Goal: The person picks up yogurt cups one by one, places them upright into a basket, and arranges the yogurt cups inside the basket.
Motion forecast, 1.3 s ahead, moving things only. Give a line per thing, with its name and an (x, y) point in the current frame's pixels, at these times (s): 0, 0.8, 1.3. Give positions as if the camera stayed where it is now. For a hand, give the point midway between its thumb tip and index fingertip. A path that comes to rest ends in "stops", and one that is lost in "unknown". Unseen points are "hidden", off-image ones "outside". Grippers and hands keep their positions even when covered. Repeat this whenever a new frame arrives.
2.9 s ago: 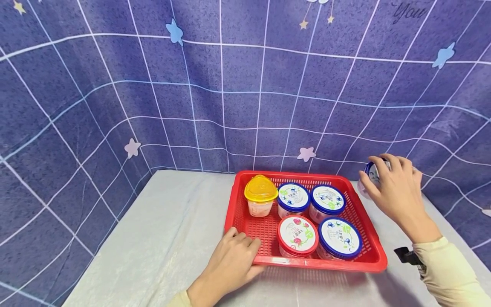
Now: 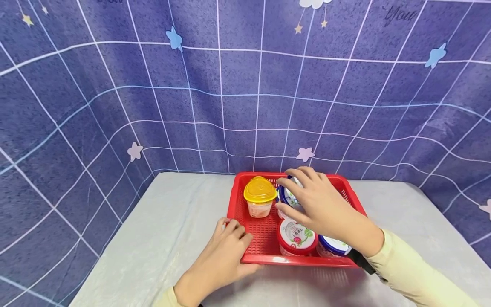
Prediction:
yogurt cup with blue-rimmed lid: (291, 197) (256, 223) (252, 231)
left hand: (251, 256) (234, 237) (232, 235)
right hand: (272, 195) (234, 228) (231, 234)

